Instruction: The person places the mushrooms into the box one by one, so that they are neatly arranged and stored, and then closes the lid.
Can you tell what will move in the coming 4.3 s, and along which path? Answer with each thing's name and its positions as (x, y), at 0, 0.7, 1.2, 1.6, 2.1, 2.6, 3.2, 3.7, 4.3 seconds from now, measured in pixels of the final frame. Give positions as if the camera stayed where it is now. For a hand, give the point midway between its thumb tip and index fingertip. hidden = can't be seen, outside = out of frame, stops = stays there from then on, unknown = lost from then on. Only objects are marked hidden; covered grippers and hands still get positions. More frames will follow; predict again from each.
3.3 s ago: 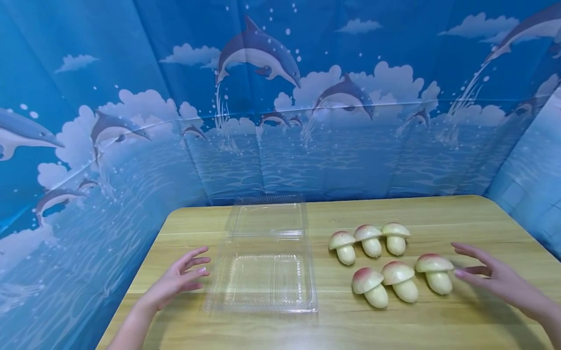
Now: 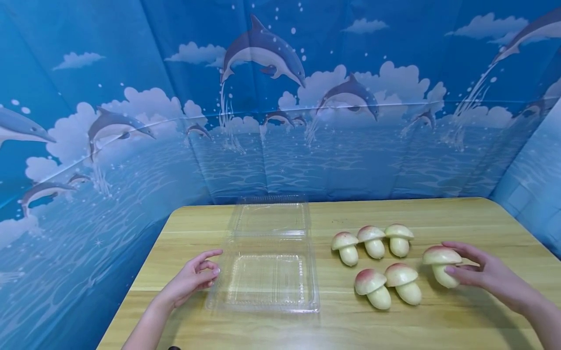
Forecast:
cream mushroom with pink-topped cap: (444, 264) (441, 249) (421, 247) (404, 248) (377, 249) (354, 250) (334, 256) (313, 263) (292, 265)
right hand: (452, 253) (449, 239) (431, 239) (414, 238) (387, 239) (363, 240) (340, 247) (320, 253) (297, 257)

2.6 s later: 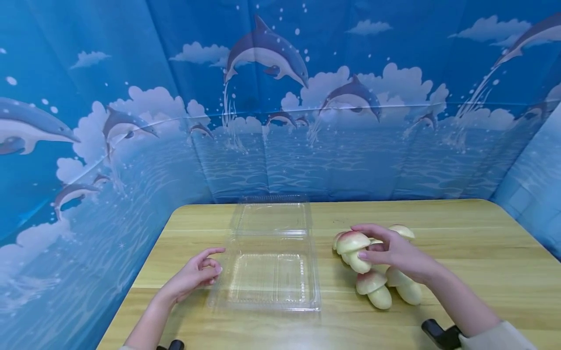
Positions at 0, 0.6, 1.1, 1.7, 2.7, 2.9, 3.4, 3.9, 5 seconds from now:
cream mushroom with pink-topped cap: (356, 250) (335, 256) (314, 263) (293, 265) (257, 274) (255, 273) (251, 269) (249, 265) (245, 261)
right hand: (365, 241) (342, 247) (322, 253) (299, 257) (262, 267) (260, 266) (256, 263) (254, 259) (252, 255)

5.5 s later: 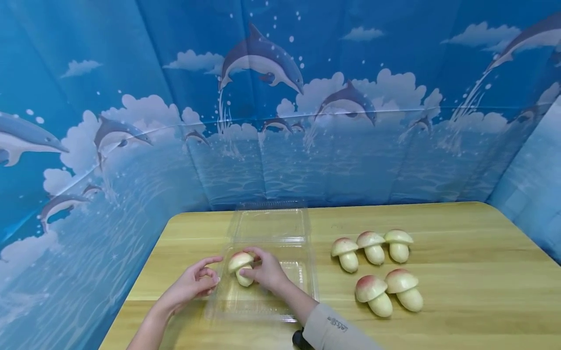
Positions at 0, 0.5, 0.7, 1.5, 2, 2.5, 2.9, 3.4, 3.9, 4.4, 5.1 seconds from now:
right hand: (250, 260) (250, 260) (252, 260) (261, 260) (269, 262) (285, 263) (301, 257) (323, 251) (357, 246) (386, 247) (423, 251)

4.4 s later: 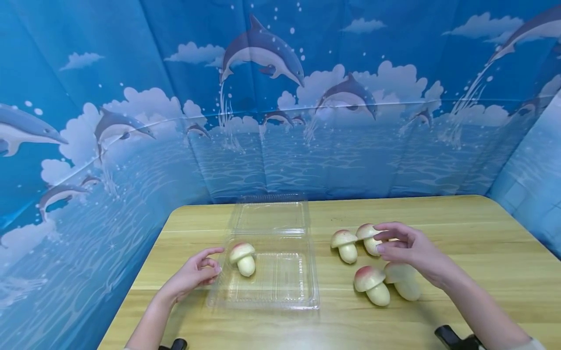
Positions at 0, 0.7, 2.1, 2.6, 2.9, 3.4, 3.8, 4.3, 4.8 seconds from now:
cream mushroom with pink-topped cap: (402, 279) (402, 279) (402, 279) (402, 279) (401, 278) (402, 279) (402, 278) (407, 274) (412, 269)
right hand: (385, 239) (421, 243) (419, 270) (415, 271) (413, 271) (413, 272) (415, 271) (421, 269) (427, 262)

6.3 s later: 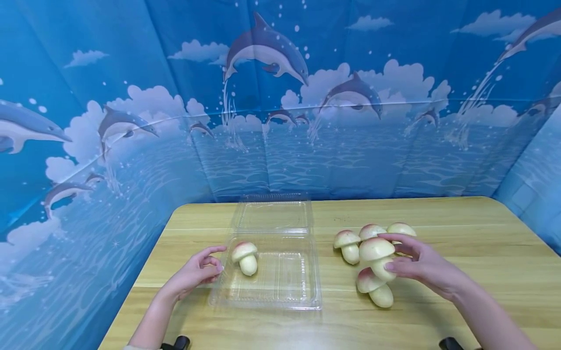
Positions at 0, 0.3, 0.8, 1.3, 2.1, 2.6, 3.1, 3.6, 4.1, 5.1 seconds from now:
cream mushroom with pink-topped cap: (379, 258) (366, 257) (342, 259) (326, 262) (298, 258) (286, 254) (275, 253) (270, 257) stops
right hand: (391, 250) (378, 249) (352, 250) (336, 255) (309, 250) (297, 248) (285, 248) (280, 251) stops

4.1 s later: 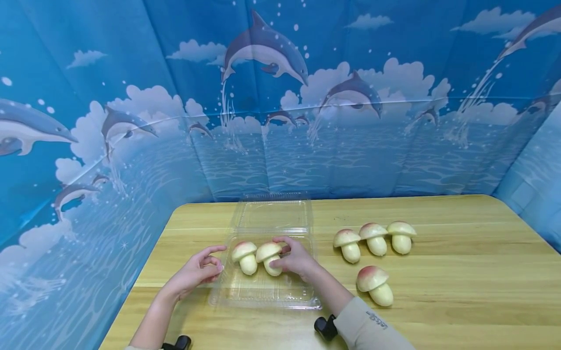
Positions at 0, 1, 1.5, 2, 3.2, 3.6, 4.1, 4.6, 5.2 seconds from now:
right hand: (280, 253) (280, 252) (280, 252) (283, 247) (361, 239) (385, 251) (393, 264) (387, 274) (383, 278)

